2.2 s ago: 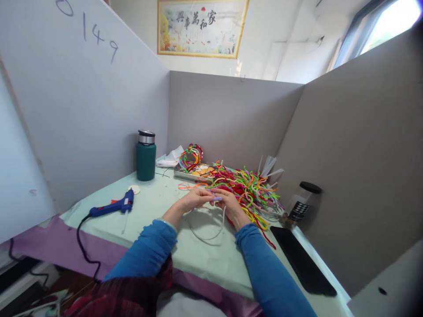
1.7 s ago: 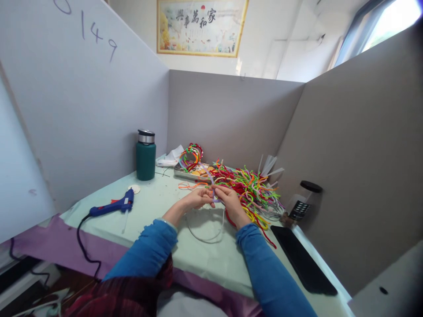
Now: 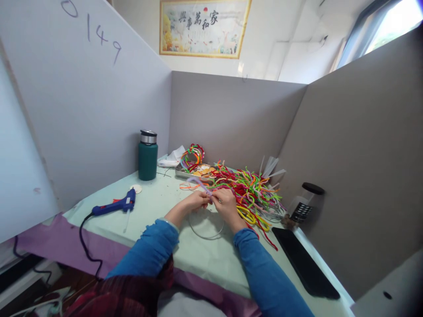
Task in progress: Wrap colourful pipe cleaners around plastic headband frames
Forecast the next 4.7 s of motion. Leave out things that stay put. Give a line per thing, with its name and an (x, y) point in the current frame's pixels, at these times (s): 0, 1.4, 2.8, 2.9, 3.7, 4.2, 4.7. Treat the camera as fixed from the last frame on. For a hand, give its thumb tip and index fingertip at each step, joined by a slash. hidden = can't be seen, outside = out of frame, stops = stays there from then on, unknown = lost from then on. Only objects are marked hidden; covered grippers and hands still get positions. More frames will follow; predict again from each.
light purple pipe cleaner: (204, 188) (209, 209) (221, 190) (222, 191) (212, 187) (204, 211) (206, 210)
left hand: (213, 201)/(209, 205) (214, 190)/(212, 195) (218, 201)/(216, 200) (218, 201)/(216, 200) (214, 201)/(209, 203) (214, 196)/(206, 200) (215, 198)/(212, 198)
right hand: (211, 195)/(208, 197) (210, 197)/(208, 201) (217, 191)/(215, 194) (218, 191)/(217, 195) (209, 198)/(208, 202) (217, 196)/(210, 191) (212, 204)/(210, 202)

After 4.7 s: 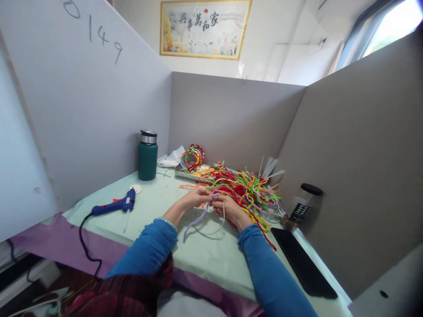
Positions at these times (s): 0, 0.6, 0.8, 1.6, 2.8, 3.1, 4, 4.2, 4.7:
white plastic headband frame: (223, 221) (222, 221) (224, 223) (224, 229) (223, 221) (223, 220) (224, 223) (224, 225) (223, 230)
light purple pipe cleaner: (205, 210) (215, 196) (219, 197) (217, 195) (214, 197) (216, 196) (219, 198) stops
left hand: (215, 198)/(211, 199) (215, 197)/(214, 199) (215, 195)/(215, 201) (216, 205)/(214, 208) (215, 197)/(211, 200) (215, 196)/(213, 198) (214, 196)/(215, 201) (214, 197)/(215, 197) (216, 205)/(216, 207)
right hand: (212, 205)/(209, 202) (207, 201)/(207, 203) (213, 198)/(211, 195) (216, 193)/(216, 191) (220, 189)/(219, 191) (210, 205)/(209, 201) (216, 195)/(212, 193) (220, 191)/(215, 191) (217, 194)/(216, 187)

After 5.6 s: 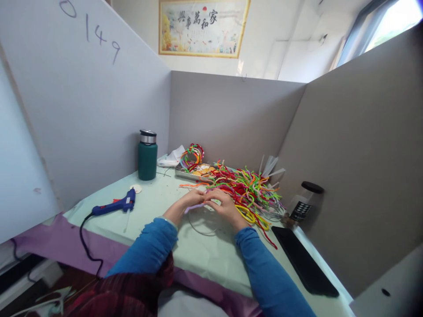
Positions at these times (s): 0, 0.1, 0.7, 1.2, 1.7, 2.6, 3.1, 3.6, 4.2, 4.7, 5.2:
white plastic headband frame: (218, 232) (218, 232) (220, 220) (225, 221) (225, 229) (220, 228) (222, 221) (221, 222) (225, 229) (224, 227) (222, 223)
light purple pipe cleaner: (199, 206) (197, 209) (215, 195) (217, 192) (218, 200) (202, 204) (215, 195) (219, 195) (219, 201) (211, 194) (213, 199)
right hand: (207, 200)/(206, 201) (213, 193)/(211, 194) (208, 203)/(208, 200) (210, 200)/(210, 200) (215, 194)/(216, 189) (205, 203)/(203, 203) (215, 195)/(215, 196) (208, 201)/(208, 203) (217, 192)/(220, 190) (210, 198)/(210, 198) (218, 189)/(215, 188)

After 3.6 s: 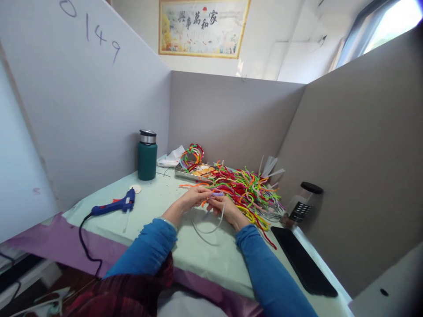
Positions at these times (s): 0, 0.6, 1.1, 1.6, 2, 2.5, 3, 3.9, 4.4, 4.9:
white plastic headband frame: (220, 222) (224, 229) (223, 227) (222, 223) (223, 222) (225, 222) (226, 230) (221, 227) (221, 222) (224, 224)
light purple pipe cleaner: (218, 195) (218, 202) (211, 195) (213, 200) (216, 197) (219, 196) (220, 201) (203, 207) (216, 199) (220, 197)
left hand: (214, 193)/(210, 199) (215, 202)/(215, 201) (213, 201)/(208, 203) (214, 197)/(210, 201) (214, 198)/(213, 198) (213, 194)/(211, 199) (213, 200)/(211, 202) (214, 200)/(208, 203) (214, 199)/(212, 197) (214, 196)/(214, 199)
right hand: (207, 201)/(207, 203) (217, 193)/(219, 190) (210, 198)/(210, 198) (218, 190)/(215, 188) (211, 204)/(209, 202) (211, 199)/(210, 198) (216, 194)/(217, 192) (205, 206)/(206, 206) (211, 204)/(210, 202) (210, 200)/(207, 200)

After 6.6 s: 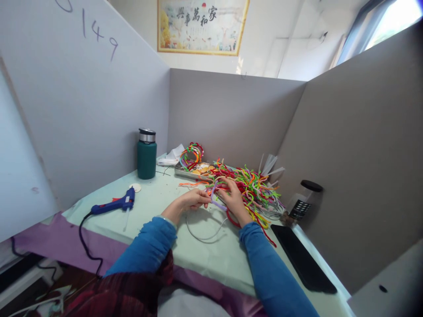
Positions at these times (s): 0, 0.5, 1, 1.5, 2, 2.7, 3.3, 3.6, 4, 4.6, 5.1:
right hand: (220, 189)/(219, 180) (213, 192)/(214, 196) (205, 203)/(202, 205) (216, 197)/(214, 196) (207, 202)/(204, 203) (216, 190)/(216, 192) (210, 196)/(211, 200) (204, 203)/(204, 205) (221, 188)/(219, 192) (208, 205)/(206, 203) (213, 197)/(214, 198)

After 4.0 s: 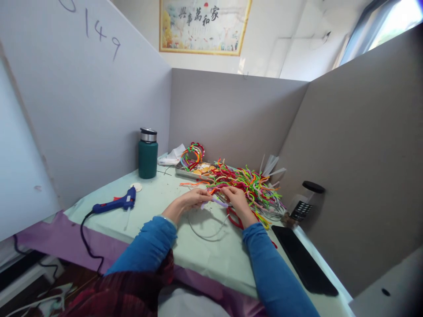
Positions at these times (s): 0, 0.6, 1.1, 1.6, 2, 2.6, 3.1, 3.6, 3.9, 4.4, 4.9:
light purple pipe cleaner: (219, 202) (219, 199) (221, 200) (219, 204) (212, 207) (218, 198) (220, 198) (222, 207) (220, 208) (213, 205) (218, 199)
right hand: (222, 188)/(220, 192) (209, 205)/(206, 202) (214, 197)/(215, 198) (216, 192)/(216, 194) (208, 200)/(209, 203) (216, 195)/(215, 195) (209, 199)/(208, 198) (214, 197)/(216, 200) (214, 195)/(215, 198) (207, 200)/(209, 201) (210, 201)/(208, 201)

